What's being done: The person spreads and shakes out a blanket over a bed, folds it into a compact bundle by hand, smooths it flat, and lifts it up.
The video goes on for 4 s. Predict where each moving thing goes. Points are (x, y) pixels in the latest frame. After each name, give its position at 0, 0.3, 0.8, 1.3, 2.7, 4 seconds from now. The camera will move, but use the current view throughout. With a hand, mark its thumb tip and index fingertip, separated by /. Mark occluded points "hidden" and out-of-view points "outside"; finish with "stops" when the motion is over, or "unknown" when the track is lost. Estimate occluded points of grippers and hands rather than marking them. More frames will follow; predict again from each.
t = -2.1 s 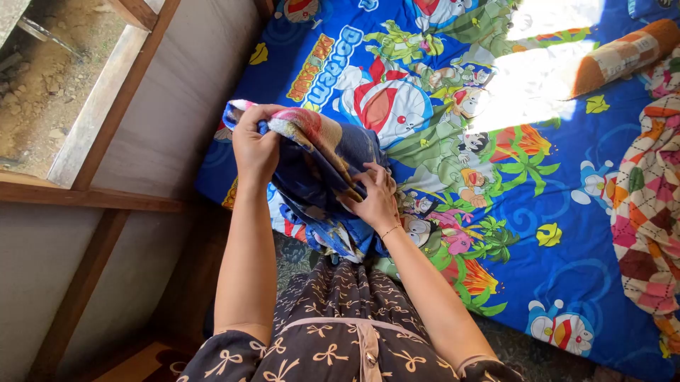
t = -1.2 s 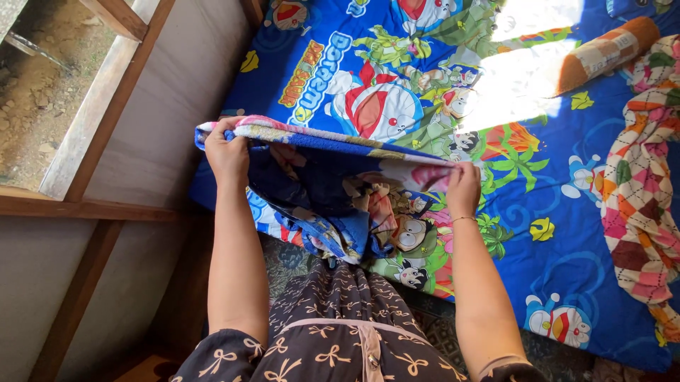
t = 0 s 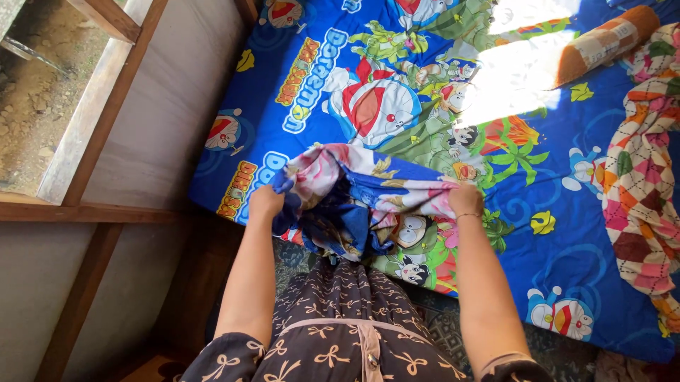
blue rose-patterned blanket: (351, 196) (352, 184) (349, 199) (360, 182) (438, 111) (435, 92)
left hand: (282, 193)/(272, 189) (298, 172)/(297, 165) (349, 191)/(347, 194) (366, 161)/(376, 165) (311, 135)/(308, 126) (414, 161)/(422, 145)
right hand: (451, 183)/(457, 182) (440, 163)/(428, 156) (423, 184)/(410, 185) (429, 171)/(417, 174) (572, 195)/(570, 169) (446, 163)/(442, 143)

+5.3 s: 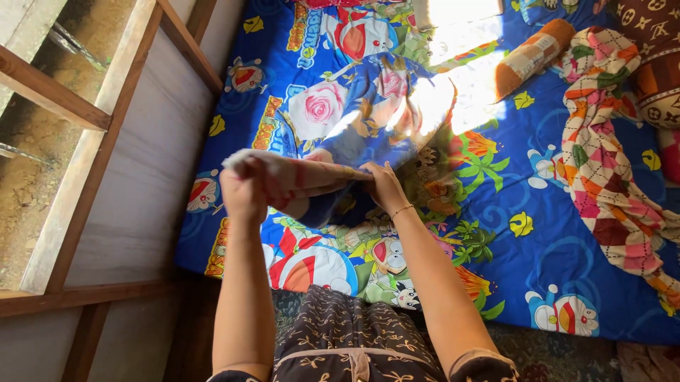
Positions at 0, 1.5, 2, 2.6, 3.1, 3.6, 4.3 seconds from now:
blue rose-patterned blanket: (356, 138) (355, 132) (334, 132) (342, 141) (323, 131) (346, 129) (366, 160)
left hand: (257, 162)/(266, 167) (322, 133)/(336, 130) (212, 109)/(232, 94) (220, 128)/(236, 117) (164, 122)/(187, 119) (334, 181)/(331, 178) (298, 219)/(288, 203)
right hand: (363, 175)/(361, 169) (367, 172)/(373, 167) (390, 151)/(404, 137) (409, 179)/(422, 168) (373, 167)/(376, 161) (346, 208)/(349, 187) (475, 192)/(473, 189)

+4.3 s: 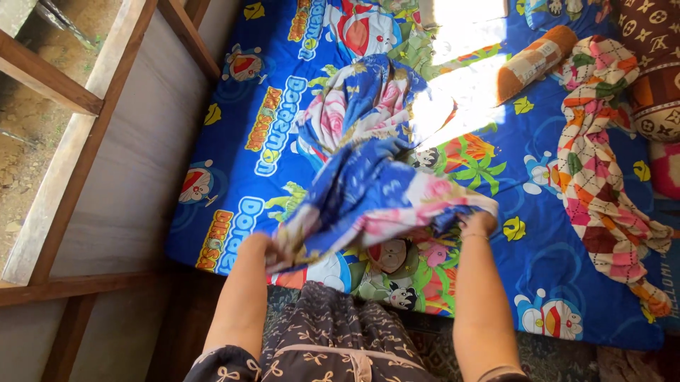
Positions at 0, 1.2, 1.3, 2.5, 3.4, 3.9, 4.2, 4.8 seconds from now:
blue rose-patterned blanket: (367, 164) (397, 106) (399, 125) outside (392, 144) (388, 164) (384, 168) (388, 164)
left hand: (297, 221)/(287, 205) (194, 76)/(207, 59) (235, 93)/(246, 90) unknown
right hand: (475, 199)/(472, 196) outside/(668, 23) (624, 77)/(612, 71) outside (534, 215)/(532, 210) (516, 256)/(508, 249) (492, 240)/(476, 239) (466, 219)/(460, 212)

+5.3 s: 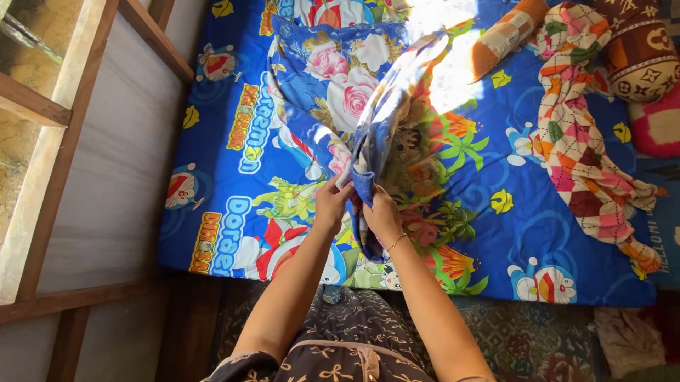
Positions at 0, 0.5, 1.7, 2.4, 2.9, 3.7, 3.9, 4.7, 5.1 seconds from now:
left hand: (354, 183)/(355, 181) (339, 186)/(343, 181) (352, 197)/(349, 181) (341, 181)/(348, 171) (350, 182)/(338, 153) (338, 218)/(326, 200) (309, 221)/(303, 208) (310, 198)/(306, 187) (328, 234)/(330, 231)
right hand: (365, 197)/(363, 185) (349, 208)/(346, 187) (364, 176)/(361, 179) (350, 176)/(350, 174) (355, 174)/(352, 169) (365, 155)/(349, 155) (397, 135)/(379, 135) (490, 137)/(475, 137) (389, 182)/(388, 180)

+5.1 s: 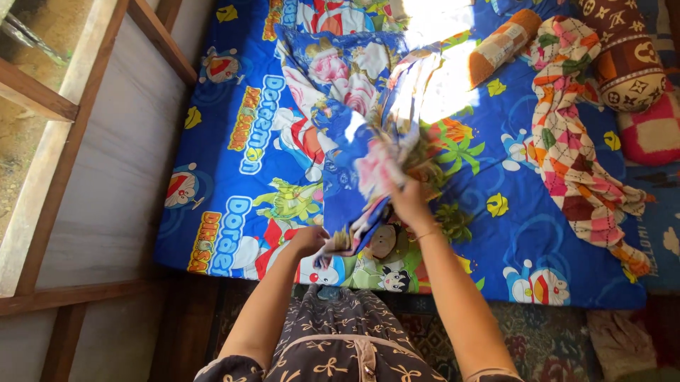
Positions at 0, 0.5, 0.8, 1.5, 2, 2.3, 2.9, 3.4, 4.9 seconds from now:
blue rose-patterned blanket: (359, 127) (348, 121) (346, 123) (349, 122) (346, 122) (341, 122) (338, 122) (338, 122) (334, 115)
left hand: (326, 231)/(328, 228) (334, 216)/(326, 194) (333, 215)/(337, 212) (356, 230)/(338, 227) (344, 235)/(341, 229) (340, 246)/(340, 235) (338, 248)/(340, 239) (335, 251)/(337, 243) (330, 262)/(330, 251)
right hand: (389, 179)/(388, 177) (338, 243)/(346, 241) (339, 247)/(346, 243) (334, 256)/(340, 251) (349, 211)/(354, 211) (348, 208)/(347, 199) (358, 198)/(364, 201) (349, 202)/(380, 186) (310, 206)/(330, 186)

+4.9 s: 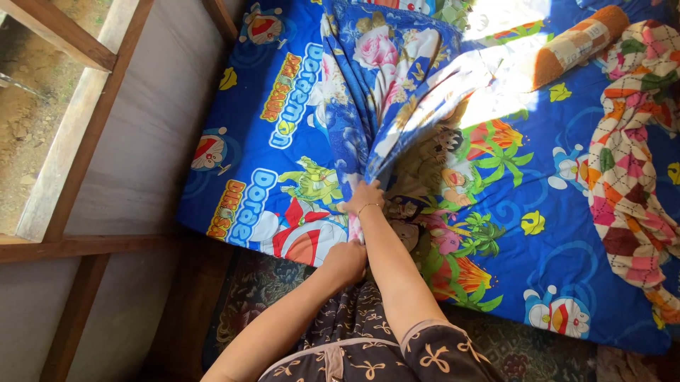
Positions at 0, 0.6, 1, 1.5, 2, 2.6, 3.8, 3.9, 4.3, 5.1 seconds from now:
blue rose-patterned blanket: (388, 111) (379, 127) (369, 131) (352, 128) (345, 134) (355, 135) (261, 44) outside outside (398, 173)
left hand: (359, 269)/(360, 258) (263, 269)/(268, 258) (269, 256)/(275, 241) (272, 257)/(281, 243) (292, 209)/(298, 204) (335, 176)/(322, 161) (162, 104)/(170, 88) (105, 62)/(104, 36) (500, 166)/(501, 109) (501, 227)/(489, 224)
right hand: (343, 203)/(366, 184) (351, 196)/(352, 199) (355, 189)/(365, 181) (352, 188)/(341, 187) (339, 181)/(342, 172) (312, 215)/(337, 180) outside outside outside (503, 202)/(497, 224)

